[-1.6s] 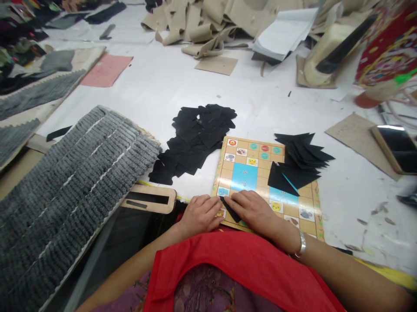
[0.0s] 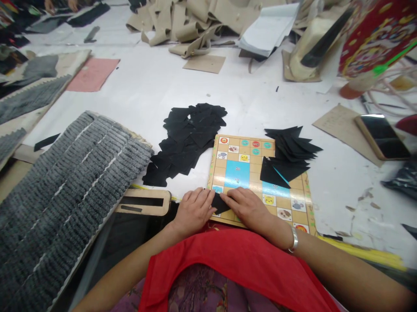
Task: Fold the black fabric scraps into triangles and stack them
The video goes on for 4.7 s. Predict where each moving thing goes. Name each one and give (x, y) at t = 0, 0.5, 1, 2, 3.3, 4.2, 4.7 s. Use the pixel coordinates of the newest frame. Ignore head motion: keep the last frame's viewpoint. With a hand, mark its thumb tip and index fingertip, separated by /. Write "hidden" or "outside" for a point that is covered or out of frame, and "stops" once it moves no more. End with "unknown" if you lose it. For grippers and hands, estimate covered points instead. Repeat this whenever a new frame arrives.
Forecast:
black fabric piece: (219, 203) (225, 204) (229, 203) (230, 204) hidden hidden hidden
black fabric piece: hidden hidden hidden hidden (155, 162) (227, 198) (224, 199)
left hand: (214, 208)/(214, 193) (224, 218)/(221, 196) (237, 224)/(230, 200) (238, 228)/(232, 201) (161, 177)/(162, 176) (214, 212)/(215, 206) (220, 210)/(220, 195)
right hand: (230, 203)/(222, 196) (240, 209)/(232, 201) (248, 214)/(238, 206) (253, 217)/(243, 206) unknown

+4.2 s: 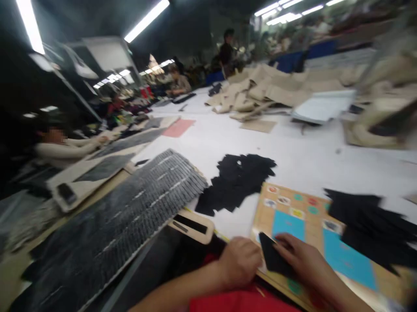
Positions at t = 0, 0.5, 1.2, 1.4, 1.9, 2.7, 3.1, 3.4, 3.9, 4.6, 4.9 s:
black fabric piece: (274, 255) (270, 255) (268, 256) (267, 256) (264, 253) (274, 258) (280, 262) (283, 263) (277, 256) (278, 257) (279, 260)
left hand: (258, 266)/(258, 259) (264, 266)/(266, 248) (266, 266)/(264, 246) (267, 265)/(262, 243) (256, 249)/(254, 236) (274, 274)/(268, 244) (287, 293)/(277, 253) (294, 299)/(284, 259) (298, 306)/(292, 263) outside/(297, 268) (298, 304)/(291, 268)

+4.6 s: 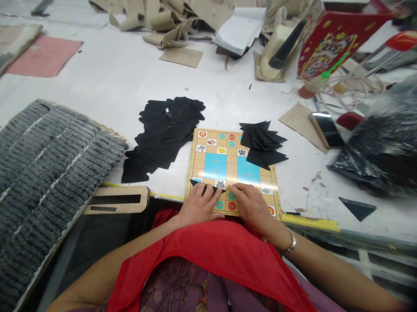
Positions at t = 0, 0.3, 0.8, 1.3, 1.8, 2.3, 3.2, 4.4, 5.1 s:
black fabric piece: hidden hidden hidden (132, 164) (210, 186) (213, 189) (208, 190) (208, 190) (209, 186)
left hand: (223, 215)/(221, 189) (221, 213)/(217, 192) (169, 197)/(168, 202) (139, 177)/(144, 178) (215, 213)/(217, 207) (208, 198)/(208, 188) (199, 191)/(196, 176) (207, 202)/(204, 180) (221, 210)/(217, 186)
right hand: (237, 198)/(227, 188) (226, 203)/(221, 192) (238, 185)/(237, 175) (222, 190)/(220, 181) (207, 191)/(210, 192) (210, 183)/(215, 181) (210, 187)/(205, 182) (222, 192)/(214, 187) (229, 197)/(222, 191)

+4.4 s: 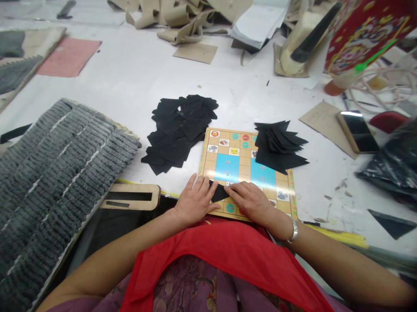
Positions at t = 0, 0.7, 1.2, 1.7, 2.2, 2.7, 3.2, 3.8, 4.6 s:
black fabric piece: (219, 192) (220, 189) (217, 188) (219, 187) (217, 188) (253, 162) stops
black fabric piece: hidden hidden hidden hidden hidden (164, 155) (215, 186) (215, 196) (212, 199)
left hand: (218, 206)/(216, 182) (232, 214)/(229, 189) (237, 218)/(236, 192) (241, 221)/(237, 193) (172, 164)/(174, 160) (176, 160)/(176, 160) (216, 203)/(215, 197) (205, 209)/(207, 193) (204, 210)/(205, 193)
right hand: (235, 197)/(226, 190) (242, 201)/(235, 194) (250, 203)/(244, 197) (245, 204)/(238, 194) (243, 184)/(241, 174) (241, 181)/(239, 173) (222, 184)/(222, 183) (215, 190)/(224, 189) (216, 195)/(208, 189)

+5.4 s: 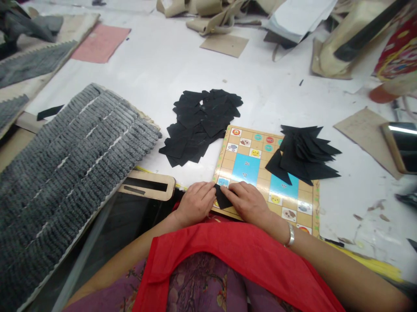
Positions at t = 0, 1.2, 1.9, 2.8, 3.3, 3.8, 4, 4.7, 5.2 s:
black fabric piece: (222, 198) (230, 199) (228, 194) (228, 193) (241, 195) (282, 167) (279, 167) stops
black fabric piece: hidden hidden hidden hidden hidden (179, 156) (178, 157) (236, 199) (235, 199)
left hand: (214, 198)/(217, 191) (229, 213)/(229, 192) (239, 223)/(241, 198) (241, 229)/(241, 199) (244, 223)/(240, 192) (172, 155)/(174, 160) (173, 151)/(173, 150) (230, 209)/(231, 194) (232, 210)/(230, 194)
right hand: (228, 196)/(222, 188) (252, 210)/(243, 201) (260, 208)/(252, 199) (254, 216)/(243, 203) (259, 206)/(249, 192) (302, 189)/(291, 173) (273, 198)/(265, 186) (237, 194)/(242, 189) (237, 192)/(235, 188)

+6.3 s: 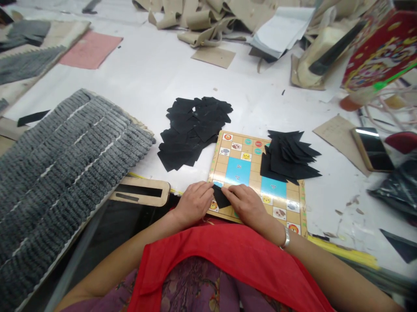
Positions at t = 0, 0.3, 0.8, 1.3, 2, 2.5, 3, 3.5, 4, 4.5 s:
black fabric piece: (220, 197) (223, 198) (229, 199) (232, 197) (228, 195) (229, 197) (231, 194) (263, 168) (268, 163) (268, 163)
black fabric piece: hidden hidden hidden hidden hidden hidden hidden (172, 152) (208, 166) (228, 198)
left hand: (212, 197)/(215, 193) (218, 201)/(221, 187) (229, 217)/(227, 191) (242, 225)/(236, 197) (244, 227)/(241, 197) (245, 227)/(242, 197) (243, 227)/(237, 196) (184, 169)/(185, 166) (205, 184)/(209, 178) (223, 210)/(224, 195)
right hand: (229, 197)/(222, 190) (235, 201)/(227, 193) (247, 207)/(238, 197) (251, 210)/(242, 198) (255, 213)/(246, 201) (254, 214)/(246, 200) (251, 211)/(241, 200) (279, 186)/(271, 172) (258, 190)/(250, 183) (229, 192)/(235, 188)

